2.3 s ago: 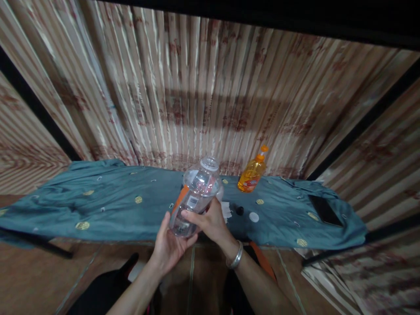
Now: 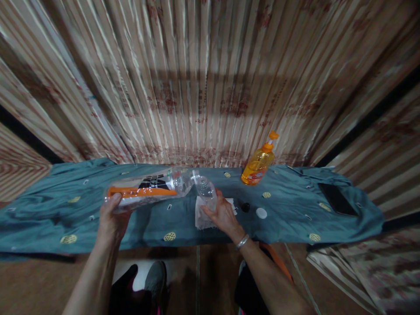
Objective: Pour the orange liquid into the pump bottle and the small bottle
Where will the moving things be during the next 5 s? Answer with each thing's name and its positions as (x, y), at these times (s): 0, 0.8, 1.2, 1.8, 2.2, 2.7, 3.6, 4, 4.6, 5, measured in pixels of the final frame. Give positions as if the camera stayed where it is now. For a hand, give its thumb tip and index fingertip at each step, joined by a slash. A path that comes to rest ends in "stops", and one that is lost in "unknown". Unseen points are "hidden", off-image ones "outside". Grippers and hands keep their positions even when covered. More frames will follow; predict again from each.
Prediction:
large clear bottle with orange and black label: (148, 190) (147, 183) (141, 186) (136, 187) (137, 186) (141, 179) (149, 182) stops
left hand: (124, 193)/(125, 186) (123, 184)/(120, 179) (117, 188)/(115, 183) (112, 191)/(111, 186) (113, 190)/(114, 183) (116, 180)/(115, 178) (126, 185)/(127, 179) (122, 186)/(123, 181) stops

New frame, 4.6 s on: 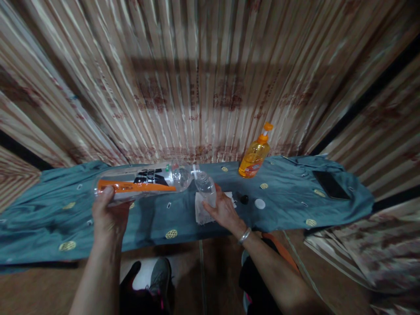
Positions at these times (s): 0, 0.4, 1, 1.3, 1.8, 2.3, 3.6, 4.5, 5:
large clear bottle with orange and black label: (142, 182) (143, 182) (143, 182) (143, 182) (143, 181) (145, 182) (148, 184) (155, 184) (154, 184)
left hand: (118, 186)/(116, 180) (117, 186)/(117, 181) (118, 185)/(120, 184) (119, 185)/(120, 179) (119, 185)/(120, 181) (119, 185)/(118, 181) (121, 191)/(110, 179) (129, 191)/(127, 180) (128, 191)/(126, 178)

